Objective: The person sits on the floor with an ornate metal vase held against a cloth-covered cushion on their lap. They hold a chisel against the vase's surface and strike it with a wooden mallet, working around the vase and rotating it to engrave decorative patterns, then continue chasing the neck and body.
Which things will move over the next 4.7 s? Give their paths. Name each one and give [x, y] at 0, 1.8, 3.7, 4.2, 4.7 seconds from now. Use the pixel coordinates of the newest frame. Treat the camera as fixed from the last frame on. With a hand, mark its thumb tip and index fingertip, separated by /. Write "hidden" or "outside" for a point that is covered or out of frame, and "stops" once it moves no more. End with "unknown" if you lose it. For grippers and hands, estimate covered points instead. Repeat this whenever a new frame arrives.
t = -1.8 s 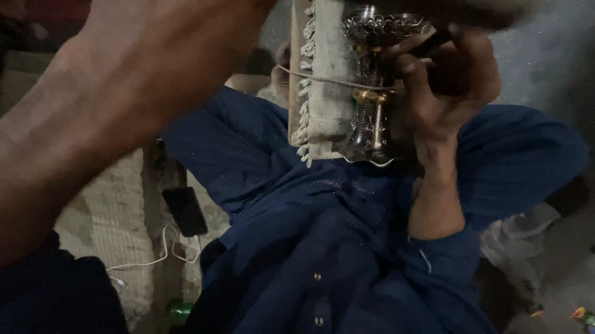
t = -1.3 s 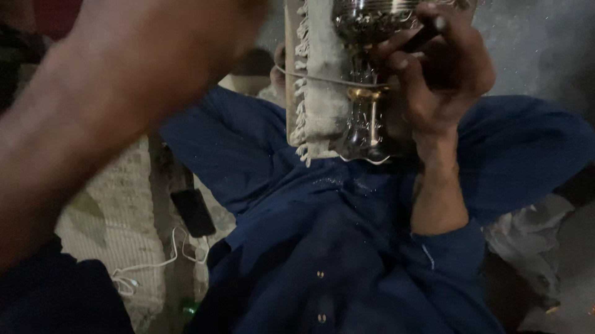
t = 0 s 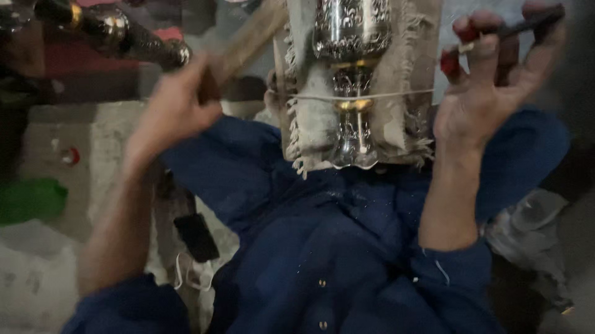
flat wooden mallet stick: [244, 46] [265, 65] hidden hidden [359, 47]
small steel chisel: [507, 32] [362, 63] [386, 54] [392, 54] [386, 60]
left hand: [220, 99]/[223, 45] [247, 86]/[236, 44] [225, 80]/[240, 60] [226, 70]/[225, 68] [222, 69]/[227, 56]
right hand: [490, 36]/outside [346, 70]/[362, 47] [371, 68]/[390, 40] [375, 66]/[405, 34] [374, 61]/[398, 37]

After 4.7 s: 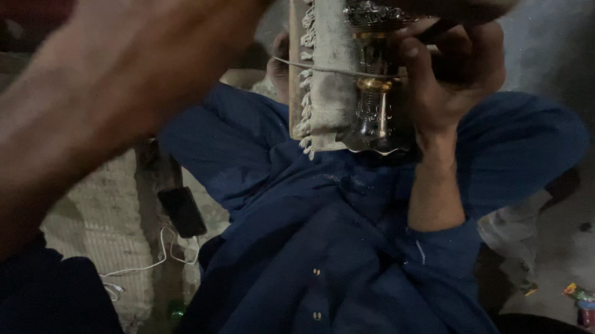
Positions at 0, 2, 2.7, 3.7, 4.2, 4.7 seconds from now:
engraved metal vase with gold bands: [377, 32] [377, 32] [377, 32] [389, 50] [406, 58] [426, 68]
flat wooden mallet stick: [446, 7] hidden [266, 269] stops
small steel chisel: [433, 32] [533, 3] [521, 78] [462, 100] [511, 207] [500, 185]
thin holding cord: [349, 72] [349, 72] [380, 65] [380, 82] [407, 153] [437, 145]
left hand: [245, 25]/[251, 8] [192, 13]/outside [266, 156]/[281, 127] [428, 43]/[503, 69] unknown
right hand: [415, 34]/[458, 5] outside [501, 26]/[498, 52] [439, 50]/[446, 62] [478, 194]/[477, 187] [500, 186]/[508, 179]

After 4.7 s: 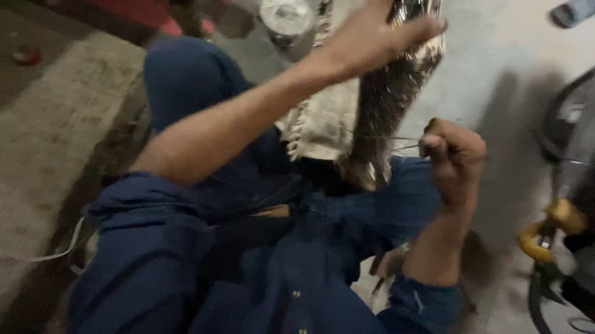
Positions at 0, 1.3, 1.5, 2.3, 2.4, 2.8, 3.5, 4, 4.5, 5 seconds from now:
engraved metal vase with gold bands: [395, 74] [345, 140] [345, 140] [345, 140] [345, 140] [345, 140] [347, 127] [342, 130] [348, 129] [348, 129]
flat wooden mallet stick: [260, 214] [260, 214] [260, 214] [260, 214] [260, 214] [260, 214] [260, 214] [260, 214] [234, 164] [208, 130]
small steel chisel: [426, 147] hidden hidden [419, 102] [427, 96] [432, 98] [469, 163] [431, 181] [405, 26] [370, 32]
thin holding cord: [390, 139] [341, 88] [332, 91] [346, 102] [343, 99] [344, 101] [349, 116] stops
left hand: [440, 33]/outside [325, 66]/[300, 81] [304, 72]/[286, 86] [297, 81]/[299, 92] [295, 75]/[300, 79] [298, 68]/[303, 60] [369, 38]/[370, 21] [366, 61]/[380, 24] [213, 189]/[216, 175] [185, 165]/[191, 154]
right hand: [428, 134]/[429, 153] [382, 74]/[374, 82] [388, 63]/[377, 71] [417, 63]/[409, 79] [431, 59]/[422, 70] [423, 61]/[417, 75] [466, 137]/[460, 148] [421, 180]/[421, 181] [394, 42]/[398, 33] [366, 47]/[370, 30]

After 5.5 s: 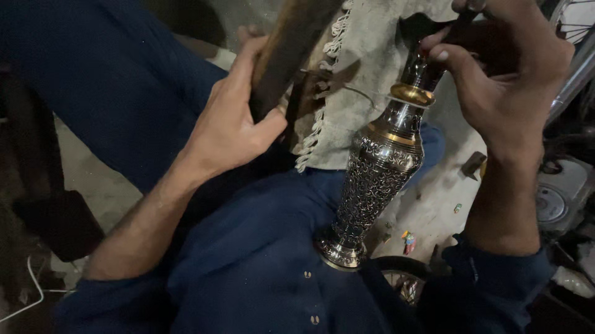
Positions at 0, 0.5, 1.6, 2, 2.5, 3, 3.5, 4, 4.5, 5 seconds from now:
flat wooden mallet stick: [286, 51] [317, 25] [311, 7] [307, 6] [368, 2] [272, 6] [316, 19] [337, 14] [350, 3] outside
small steel chisel: [460, 25] [453, 26] [454, 24] [452, 25] [457, 23] [423, 23] [459, 39] [448, 41] [449, 36] [448, 31]
left hand: [277, 110]/[269, 44] [287, 72]/outside [299, 25]/[299, 8] [304, 22]/[307, 1] [300, 23]/outside [288, 34]/outside [289, 61]/outside [305, 29]/[316, 7] [299, 9]/outside [301, 7]/outside
right hand: [451, 48]/[470, 18] [447, 54]/[467, 19] [448, 55]/[468, 15] [445, 56]/[462, 20] [440, 55]/[465, 18] [432, 48]/[450, 13] [440, 64]/[464, 36] [443, 68]/[467, 37] [444, 61]/[472, 27] [438, 55]/[464, 25]

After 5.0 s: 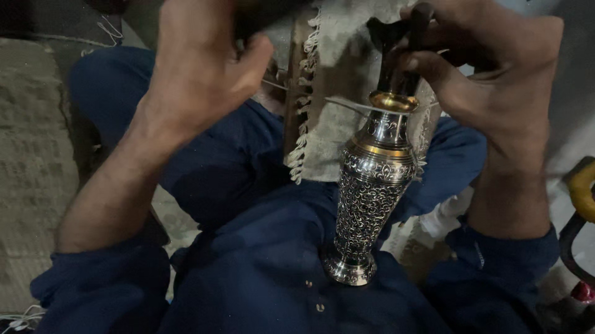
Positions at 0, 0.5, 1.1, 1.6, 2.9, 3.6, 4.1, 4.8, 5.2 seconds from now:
flat wooden mallet stick: [270, 14] [322, 13] [295, 17] [275, 44] outside outside outside outside outside
small steel chisel: [416, 32] [418, 28] [395, 24] [435, 39] [427, 36] [426, 38] [423, 24] [440, 33] [436, 34]
left hand: [253, 41]/[253, 24] [248, 36]/outside [244, 57]/outside [292, 86]/[281, 15] [252, 19]/outside outside outside [307, 42]/outside [284, 8]/outside
right hand: [415, 60]/[429, 24] [407, 56]/[428, 3] [406, 56]/[416, 23] [422, 63]/[450, 37] [423, 56]/[458, 23] [421, 48]/[444, 11] [419, 44]/[445, 9] [420, 53]/[465, 17] [419, 48]/[455, 12]

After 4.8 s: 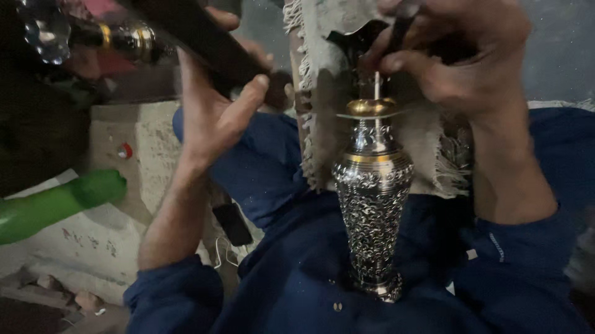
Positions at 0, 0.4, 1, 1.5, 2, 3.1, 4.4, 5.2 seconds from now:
engraved metal vase with gold bands: [373, 172] [373, 172] [373, 172] [373, 172] [373, 172] [373, 172] [347, 179] [330, 185]
flat wooden mallet stick: [205, 42] [246, 16] [292, 15] [238, 8] [284, 6] outside [222, 121] [221, 79]
small steel chisel: [398, 32] [398, 34] [396, 33] [402, 32] [399, 46] [382, 24] [414, 52] [326, 36]
left hand: [258, 77]/[219, 21] [215, 61]/outside [225, 52]/outside [216, 45]/outside [222, 30]/outside [216, 26]/outside [351, 32]/[342, 15] [250, 119]/[223, 76]
right hand: [393, 57]/[409, 11] [389, 52]/[404, 7] [399, 51]/[417, 4] [397, 54]/outside [397, 55]/[413, 7] [390, 54]/[398, 2] [400, 71]/[400, 28] [344, 61]/[320, 23]

